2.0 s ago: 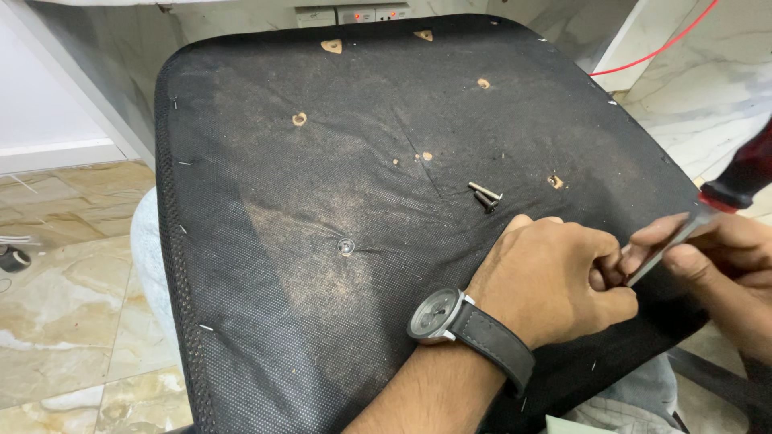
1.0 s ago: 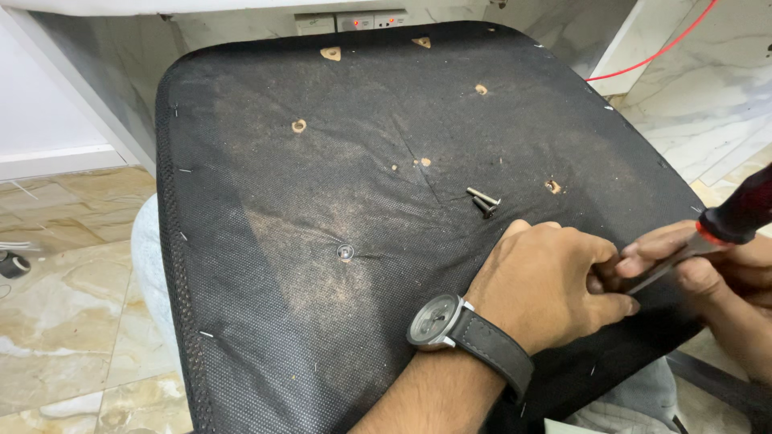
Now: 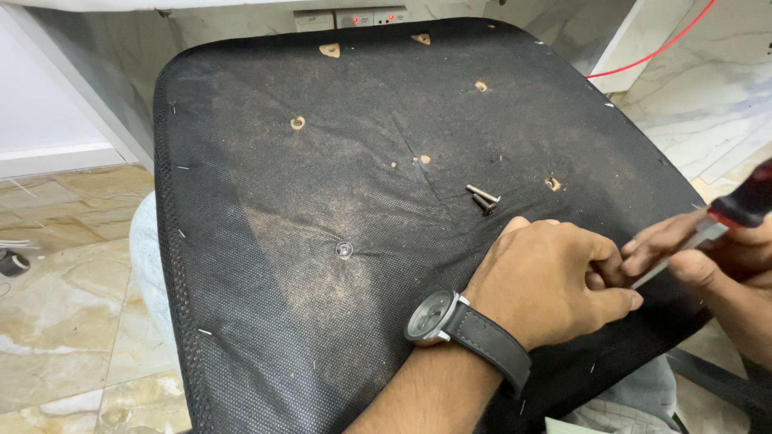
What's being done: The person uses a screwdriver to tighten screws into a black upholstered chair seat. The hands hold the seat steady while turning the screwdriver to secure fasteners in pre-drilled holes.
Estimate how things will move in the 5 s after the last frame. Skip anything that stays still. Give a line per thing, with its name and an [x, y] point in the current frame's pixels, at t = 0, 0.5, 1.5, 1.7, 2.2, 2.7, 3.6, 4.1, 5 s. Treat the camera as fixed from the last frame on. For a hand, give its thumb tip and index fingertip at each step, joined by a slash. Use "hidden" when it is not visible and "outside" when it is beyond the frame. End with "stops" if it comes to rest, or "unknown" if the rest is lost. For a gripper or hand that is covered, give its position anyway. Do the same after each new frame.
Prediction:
red and black screwdriver: [721, 219] [727, 226] [725, 240] [719, 230] [712, 233] [712, 227] [721, 234] [709, 228] [700, 218]
left hand: [639, 307]/[614, 290] [633, 304]/[614, 285] [624, 307]/[609, 285] stops
right hand: [673, 256]/[652, 255] [668, 253]/[656, 249] [648, 284]/[646, 268] [662, 270]/[636, 265] [652, 277]/[630, 267] [654, 276]/[632, 265] [664, 263]/[647, 261] [656, 263]/[643, 263] [686, 244]/[641, 249]

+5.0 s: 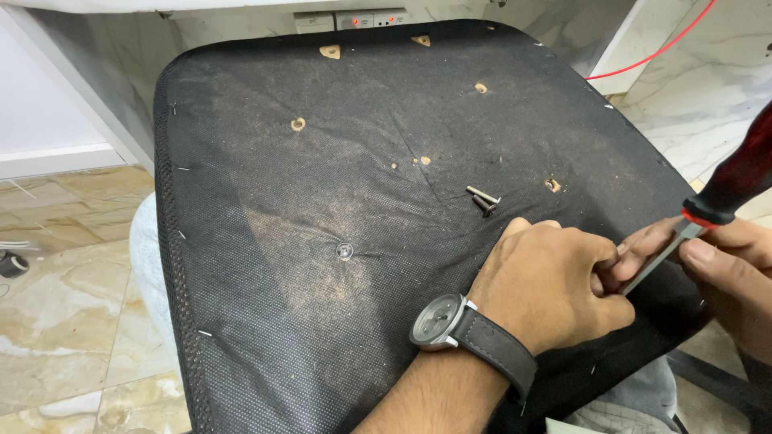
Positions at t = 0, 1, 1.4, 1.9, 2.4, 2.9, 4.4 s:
red and black screwdriver: [701, 217] [718, 231] [714, 233] [710, 225] [713, 233] [716, 236] [721, 239]
right hand: [687, 244]/[641, 249] [651, 268]/[642, 265] [667, 266]/[650, 260] [661, 263]/[641, 258] [649, 270]/[637, 268] [656, 270]/[648, 258] [658, 275]/[651, 259]

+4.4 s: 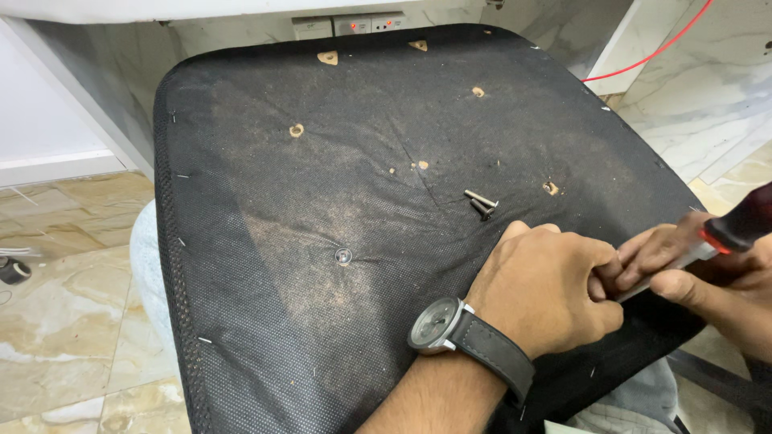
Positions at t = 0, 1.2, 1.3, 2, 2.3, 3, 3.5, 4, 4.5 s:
red and black screwdriver: [715, 241] [706, 230] [707, 234] [696, 227] [706, 235] [712, 231] [713, 231] [705, 221] [709, 246]
right hand: [653, 278]/[646, 261] [665, 264]/[633, 257] [664, 271]/[644, 275] [647, 272]/[636, 263] [663, 272]/[645, 267] [646, 272]/[650, 261] [660, 263]/[646, 258] [665, 247]/[636, 251] [648, 277]/[629, 277]

